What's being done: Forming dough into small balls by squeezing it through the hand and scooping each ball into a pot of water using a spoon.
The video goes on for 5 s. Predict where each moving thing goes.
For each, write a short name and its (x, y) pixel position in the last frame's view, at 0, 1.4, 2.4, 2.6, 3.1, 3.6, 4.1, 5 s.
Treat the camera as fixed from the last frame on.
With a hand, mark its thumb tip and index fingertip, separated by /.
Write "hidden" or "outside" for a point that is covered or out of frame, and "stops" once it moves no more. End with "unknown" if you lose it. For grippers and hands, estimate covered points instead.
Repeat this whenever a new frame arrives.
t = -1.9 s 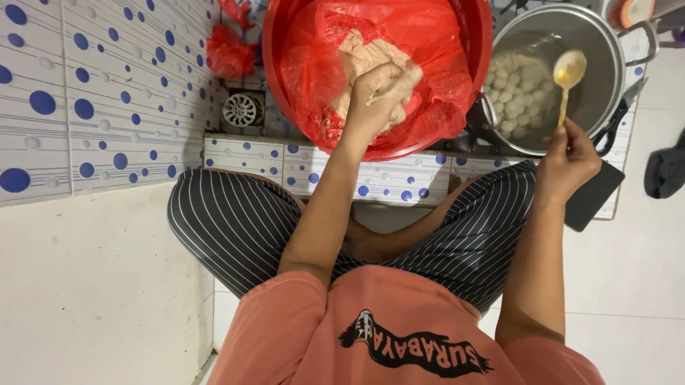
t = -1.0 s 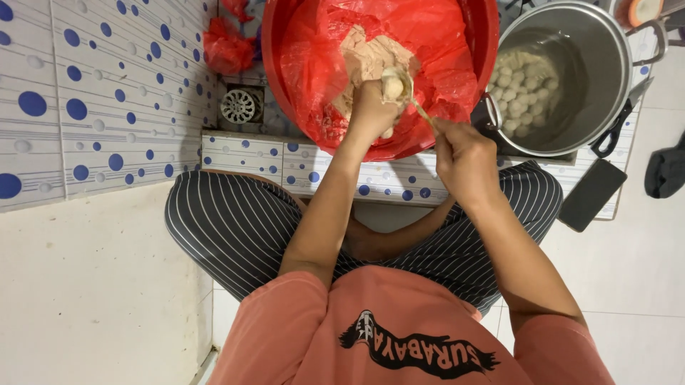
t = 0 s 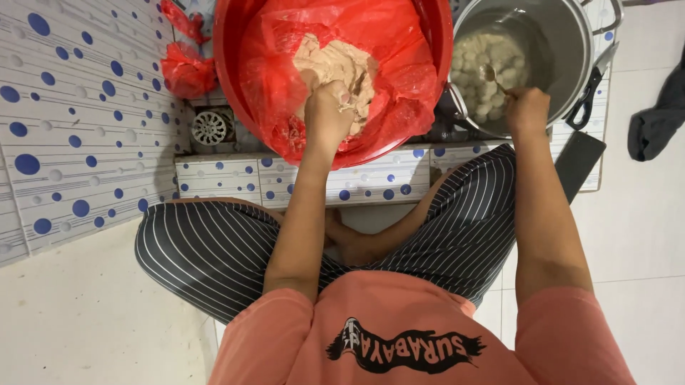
yellow spoon: (498, 83) (398, 149) (488, 86) (518, 84) (511, 86) (515, 86) (514, 84) (363, 116)
left hand: (347, 107)/(347, 103) (384, 131)/(373, 114) (361, 106)/(347, 100) (371, 107)/(360, 110) (372, 109)/(360, 102) (372, 104)/(370, 99) (375, 101)/(358, 111) (371, 109)/(361, 108)
right hand: (513, 97)/(506, 90) (426, 163)/(416, 157) (504, 122)/(502, 113) (521, 122)/(521, 110) (515, 122)/(513, 113) (516, 120)/(514, 113) (516, 119)/(513, 112) (400, 146)/(390, 136)

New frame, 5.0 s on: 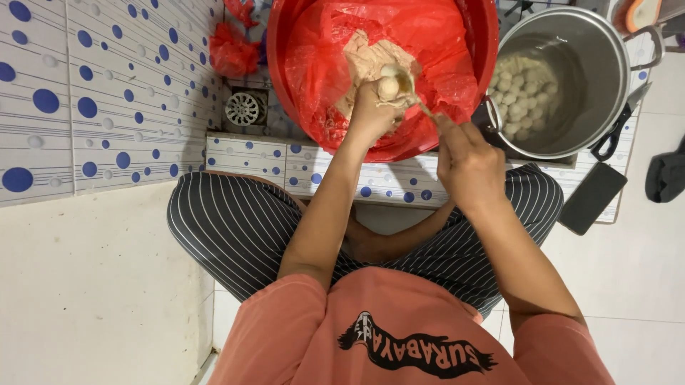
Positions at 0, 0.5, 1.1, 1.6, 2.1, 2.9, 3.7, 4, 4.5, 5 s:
yellow spoon: (413, 98) (472, 99) (563, 69) (561, 84) (563, 83) (579, 87) (606, 112) (602, 111) stops
large lump of beige dough: (377, 66) (380, 75) (383, 71) (375, 70) (381, 77) (389, 83) (390, 85) (378, 82) stops
small dough ball: (389, 87) (459, 77) hidden hidden hidden hidden hidden hidden hidden hidden
left hand: (415, 99)/(405, 97) (386, 112)/(383, 103) (391, 100)/(380, 93) (407, 108)/(420, 85) (407, 126)/(421, 109) (403, 42)/(382, 71) (391, 47)/(394, 79) (423, 88)/(421, 72) (411, 55)/(414, 71) (424, 81)/(411, 71)
right hand: (445, 133)/(437, 122) (496, 126)/(492, 120) (563, 107)/(563, 92) (555, 121)/(554, 109) (556, 120)/(554, 110) (568, 124)/(569, 113) (588, 147)/(589, 136) stops

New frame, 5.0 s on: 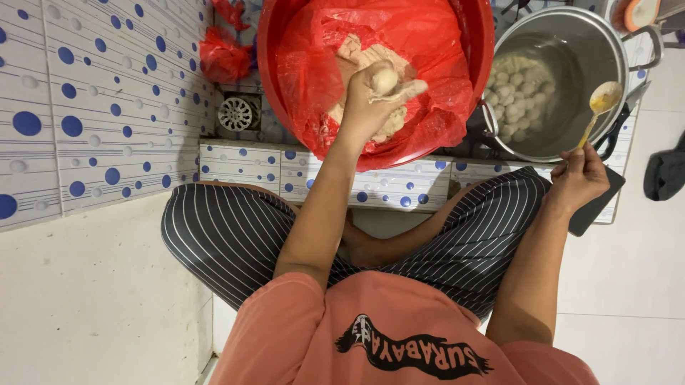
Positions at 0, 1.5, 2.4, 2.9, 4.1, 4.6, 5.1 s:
yellow spoon: (596, 112) (415, 65) (531, 92) (524, 105) hidden (557, 120) (557, 115)
small dough ball: (384, 79) (384, 74) (523, 79) hidden hidden hidden hidden
left hand: (417, 91)/(403, 80) (419, 85)/(400, 88) (374, 131)/(385, 94) (371, 120)/(374, 115) (393, 84)/(382, 67) (381, 80)/(387, 78) (390, 74)/(364, 46)
right hand: (580, 149)/(582, 138) (461, 111)/(446, 94) (543, 112)/(543, 106) (539, 123)/(531, 115) (584, 113)/(577, 96) (564, 159)/(563, 143) (563, 152)/(562, 140)

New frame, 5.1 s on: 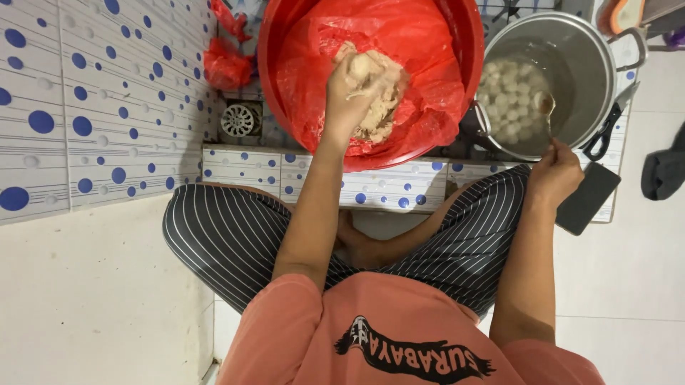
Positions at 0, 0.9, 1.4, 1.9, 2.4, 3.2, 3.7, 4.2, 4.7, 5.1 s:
yellow spoon: (548, 114) (545, 113) (551, 107) (458, 67) (402, 82) (527, 103) (545, 102) (570, 108) (561, 104) (557, 100)
small dough ball: (361, 66) (370, 75) (375, 80) (381, 81) (380, 82) (518, 95) hidden hidden hidden hidden
left hand: (384, 75)/(360, 51) (382, 59)/(398, 69) (404, 86)/(390, 93) (412, 91)/(397, 68) (408, 91)/(401, 90) (372, 118)/(380, 97) (361, 126)/(363, 109) (374, 84)/(381, 84) (378, 59)/(359, 61) (383, 43)/(385, 61)
right hand: (555, 150)/(554, 138) (555, 150)/(551, 136) (558, 147)/(554, 133) (490, 113)/(485, 98) (440, 117)/(428, 103) (539, 126)/(536, 117) (557, 130)/(551, 123) (561, 147)/(560, 136) (555, 142)/(556, 134) (553, 136)/(554, 129)

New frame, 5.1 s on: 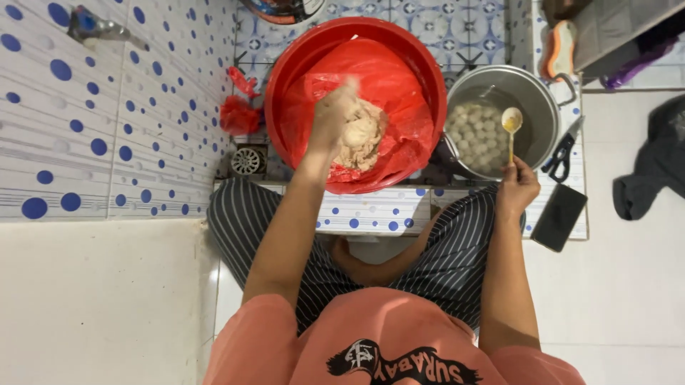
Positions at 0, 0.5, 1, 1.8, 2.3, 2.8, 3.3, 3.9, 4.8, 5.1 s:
yellow spoon: (512, 132) (516, 132) (515, 131) (510, 126) (423, 101) (389, 105) (418, 131) (501, 128) (528, 141) (523, 141)
small dough ball: hidden (355, 94) (360, 102) (359, 104) (369, 105) (370, 110) (407, 118) hidden hidden hidden
left hand: (354, 86)/(357, 99) (387, 102)/(367, 97) (387, 110)/(374, 112) (382, 113)/(376, 107) (396, 112)/(388, 96) (394, 122)/(383, 121) (373, 141)/(374, 132) (368, 165)/(376, 140) (379, 111)/(365, 104) (374, 120)/(361, 115)
right hand: (514, 161)/(514, 155) (517, 163)/(517, 156) (516, 162)/(514, 154) (513, 160)/(509, 151) (451, 138)/(446, 123) (420, 137)/(410, 128) (442, 152)/(440, 147) (513, 147)/(509, 141) (527, 173)/(526, 165) (524, 173)/(524, 166)

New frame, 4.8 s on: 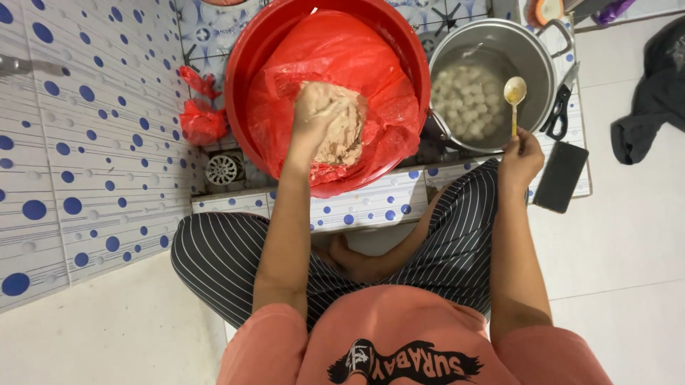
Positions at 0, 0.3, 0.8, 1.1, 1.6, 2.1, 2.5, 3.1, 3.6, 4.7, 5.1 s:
yellow spoon: (515, 103) (509, 104) (514, 107) (510, 107) (505, 105) (503, 104) (501, 102) (444, 82) (346, 112) (475, 108) (503, 95)
large lump of beige dough: (334, 123) (335, 130) (339, 136) (335, 134) (330, 130) (330, 130) (330, 130) (330, 130) (330, 130) (324, 119) (330, 120)
small dough ball: hidden hidden hidden hidden hidden (320, 117) (326, 117) (326, 120) (328, 117) (465, 100) hidden
left hand: (347, 98)/(330, 90) (342, 109)/(327, 106) (317, 113)/(323, 108) (345, 127)/(327, 107) (351, 120)/(343, 121) (357, 122)/(340, 119) (353, 130)/(340, 107) (355, 120)/(348, 109) (357, 124)/(349, 120) (344, 134)/(341, 132) (340, 148)/(338, 127)
right hand: (517, 137)/(515, 129) (514, 139)/(512, 131) (517, 141)/(514, 134) (514, 141)/(512, 134) (510, 138)/(508, 131) (508, 138)/(503, 130) (506, 137)/(502, 129) (468, 125)/(465, 114) (394, 139)/(376, 129) (494, 120)/(488, 116) (503, 130)/(498, 123)

